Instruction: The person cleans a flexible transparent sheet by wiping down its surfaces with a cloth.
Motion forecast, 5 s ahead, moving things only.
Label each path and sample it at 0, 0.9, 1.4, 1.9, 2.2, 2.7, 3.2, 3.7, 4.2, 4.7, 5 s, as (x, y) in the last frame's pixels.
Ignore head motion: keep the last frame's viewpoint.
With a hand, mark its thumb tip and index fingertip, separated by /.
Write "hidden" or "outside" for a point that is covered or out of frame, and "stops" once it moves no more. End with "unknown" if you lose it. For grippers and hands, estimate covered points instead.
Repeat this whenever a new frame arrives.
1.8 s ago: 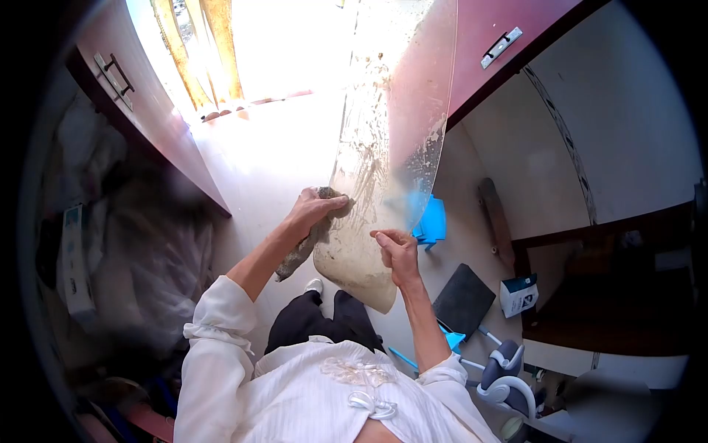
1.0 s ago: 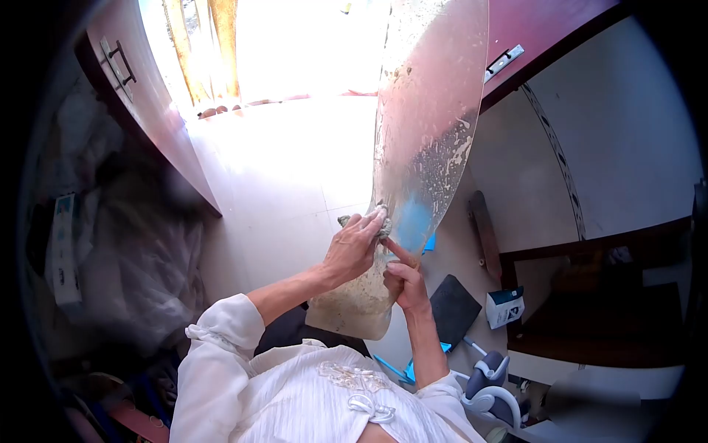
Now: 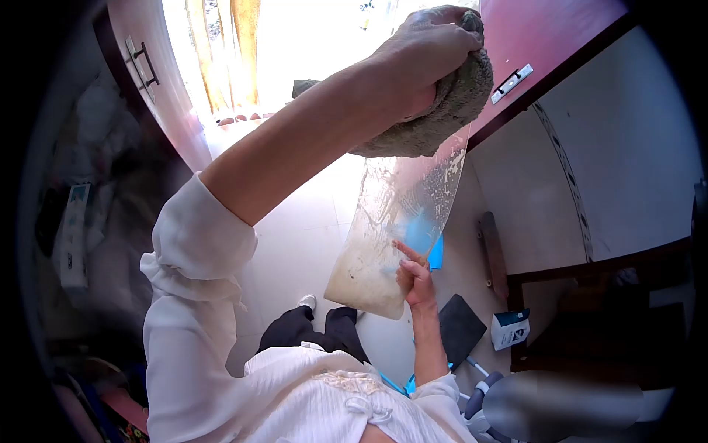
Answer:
transparent plastic curtain strip: (409, 177) (416, 153) (397, 188) (403, 214) (382, 223) (373, 234) (369, 242) (364, 232) (371, 260) (367, 273) (369, 272)
gray-green cleaning cloth: (437, 105) (365, 168) (340, 258) (342, 340) (336, 350) (294, 330) (319, 298) (311, 344) (283, 329) (317, 353) (315, 363)
left hand: (480, 39)/(486, 32) (384, 136)/(376, 140) (355, 235)/(351, 242) (350, 319)/(350, 323) (340, 328)/(338, 330) (287, 290)/(304, 302) (322, 275)/(324, 279) (309, 329)/(309, 330) (271, 287)/(296, 298) (326, 333)/(331, 332) (322, 352)/(322, 350)
right hand: (403, 264)/(395, 244) (388, 273)/(373, 249) (395, 260)/(386, 262) (411, 265)/(401, 269) (383, 291)/(383, 293) (359, 344)/(350, 332) (357, 339)/(353, 333) (351, 334)/(350, 330) (357, 343)/(352, 335) (365, 338)/(367, 337) (368, 337)/(367, 335)

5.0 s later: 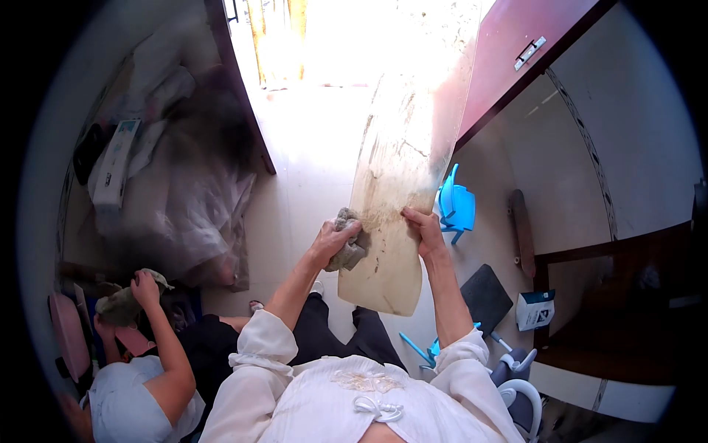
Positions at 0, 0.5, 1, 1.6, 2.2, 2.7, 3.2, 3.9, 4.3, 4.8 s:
transparent plastic curtain strip: (409, 144) (406, 170) (402, 196) (415, 178) (417, 186) (416, 194) (403, 210) (417, 171) (436, 139) (449, 135)
gray-green cleaning cloth: (350, 240) (353, 277) (342, 333) (341, 249) (358, 242) (358, 253) (346, 330) (304, 355) (426, 234) (470, 230)
left hand: (359, 224)/(358, 229) (363, 262)/(361, 270) (349, 320)/(348, 321) (339, 202)/(359, 207) (371, 190)/(362, 208) (359, 239)/(364, 242) (347, 323)/(349, 325) (288, 333)/(301, 333) (446, 263)/(448, 248) (465, 223)/(482, 217)
right hand: (405, 210)/(404, 211) (416, 205)/(411, 207) (414, 209)/(409, 207) (424, 222)/(418, 225) (418, 220)/(413, 223) (427, 218)/(423, 224) (427, 216)/(420, 209) (418, 215)/(414, 216) (424, 232)/(417, 224) (443, 231)/(441, 226)

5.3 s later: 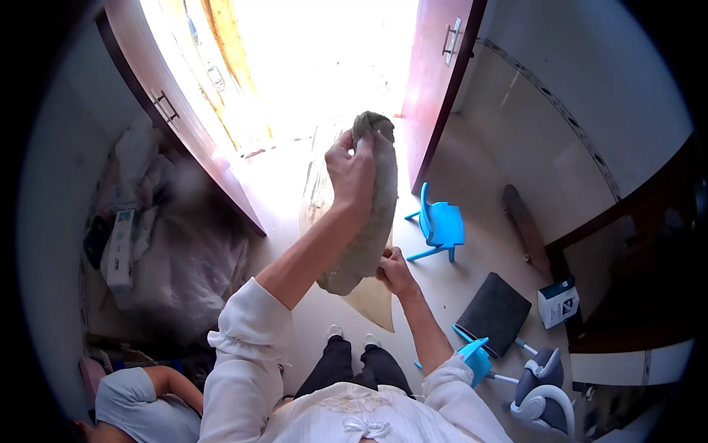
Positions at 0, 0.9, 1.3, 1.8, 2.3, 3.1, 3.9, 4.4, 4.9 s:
transparent plastic curtain strip: (345, 150) (320, 140) (315, 158) (298, 160) (302, 167) (303, 171) (295, 163) (294, 165) (288, 174)
gray-green cleaning cloth: (371, 205) (337, 221) (329, 224) (309, 219) (319, 218) (408, 245) (359, 167) (343, 181) (336, 210)
left hand: (368, 134)/(377, 134) (279, 241)/(310, 225) (299, 256)/(309, 258) (295, 258)/(305, 262) (293, 252)/(302, 258) (278, 254)/(285, 259) (272, 279)/(279, 284) (275, 275)/(281, 279) (288, 283)/(295, 288)
right hand: (369, 254)/(364, 257) (354, 255)/(350, 244) (354, 250)/(350, 242) (325, 220)/(326, 209) (347, 220)/(354, 215) (420, 244)/(411, 240) (341, 155)/(337, 156) (336, 158)/(333, 158) (331, 196)/(328, 191)

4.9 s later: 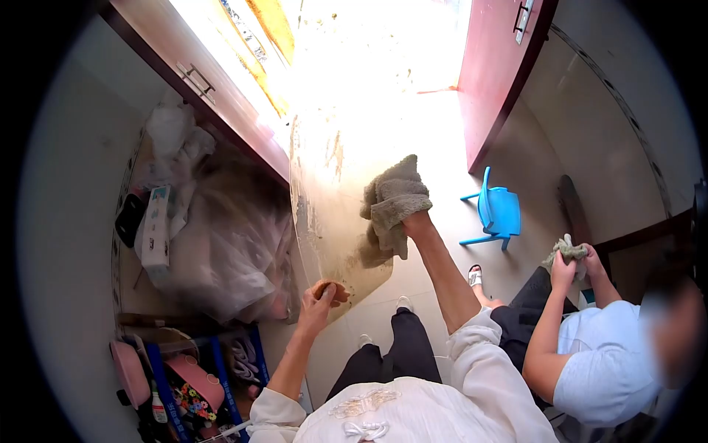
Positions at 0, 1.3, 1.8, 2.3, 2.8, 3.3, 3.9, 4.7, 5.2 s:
transparent plastic curtain strip: (337, 161) (346, 258) (343, 245) (341, 214) (345, 214) (341, 242) (339, 213) (342, 215) (341, 259)
gray-green cleaning cloth: (394, 206) (372, 378) (429, 374) (408, 185) (399, 253) (398, 360) (400, 150) (385, 334) (392, 371)
left hand: (334, 284)/(341, 288) (322, 336)/(328, 340) (326, 344)/(329, 349) (318, 349)/(321, 359) (322, 345)/(325, 353) (321, 354)/(324, 362) (316, 353)/(320, 361) (312, 345)/(315, 352) (321, 352)/(323, 361)
right hand: (389, 190)/(384, 183) (367, 373)/(370, 364) (447, 372)/(429, 350) (408, 158)/(400, 157) (390, 230)/(384, 223) (398, 346)/(397, 339) (397, 135)/(389, 134) (375, 329)/(377, 315) (392, 363)/(394, 349)

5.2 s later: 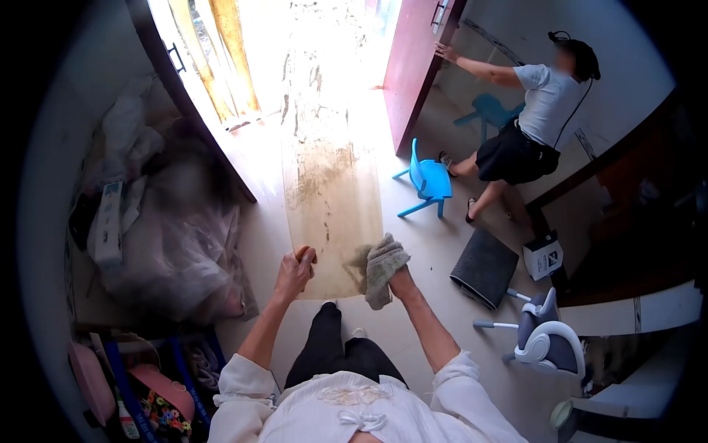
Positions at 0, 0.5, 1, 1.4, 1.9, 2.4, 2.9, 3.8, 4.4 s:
transparent plastic curtain strip: (326, 150) (320, 145) (330, 160) (327, 170) (321, 153) (329, 158) (328, 160) (329, 160) (328, 175)
gray-green cleaning cloth: (381, 266) (368, 154) (373, 273) (378, 305) (363, 162) (375, 258) (376, 298) (370, 234) (373, 299)
right hand: (379, 254)/(377, 242) (363, 143)/(360, 137) (364, 270)/(362, 263) (382, 295)/(378, 280) (371, 152)/(359, 152) (365, 250)/(364, 241) (369, 298)/(369, 286) (364, 227)/(362, 228) (388, 283)/(372, 277)

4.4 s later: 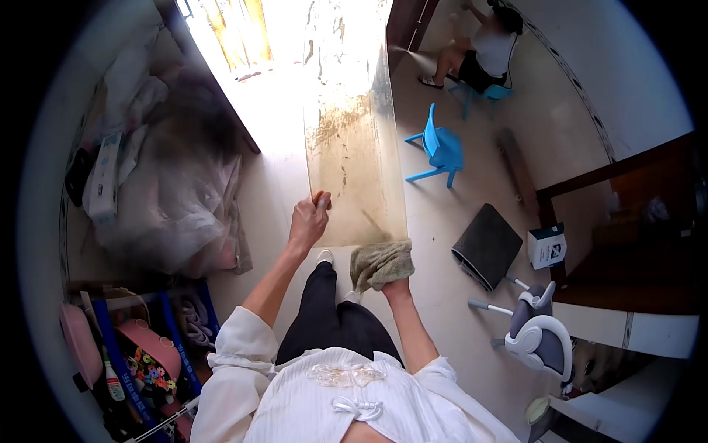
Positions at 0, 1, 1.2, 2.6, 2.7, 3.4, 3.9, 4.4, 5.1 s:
transparent plastic curtain strip: (350, 122) (363, 126) (363, 118) (361, 70) (356, 57) (357, 22) (350, 21) (352, 25) (350, 53)
gray-green cleaning cloth: (382, 265) (406, 278) (437, 270) (394, 231) (404, 223) (401, 17) (377, 2) (391, 8) (374, 172)
left hand: (325, 196)/(324, 208) (340, 190)/(340, 203) (342, 182)/(340, 198) (339, 182)/(344, 193) (336, 176)/(340, 189) (318, 187)/(319, 199) (330, 183)/(331, 196) (319, 196)/(321, 208) (310, 190)/(311, 203)
right hand: (400, 249)/(383, 240) (401, 286)/(398, 277) (454, 263)/(440, 254) (404, 219)/(402, 210) (421, 208)/(408, 200) (414, 8)/(403, 5) outside outside (364, 164)/(360, 161)

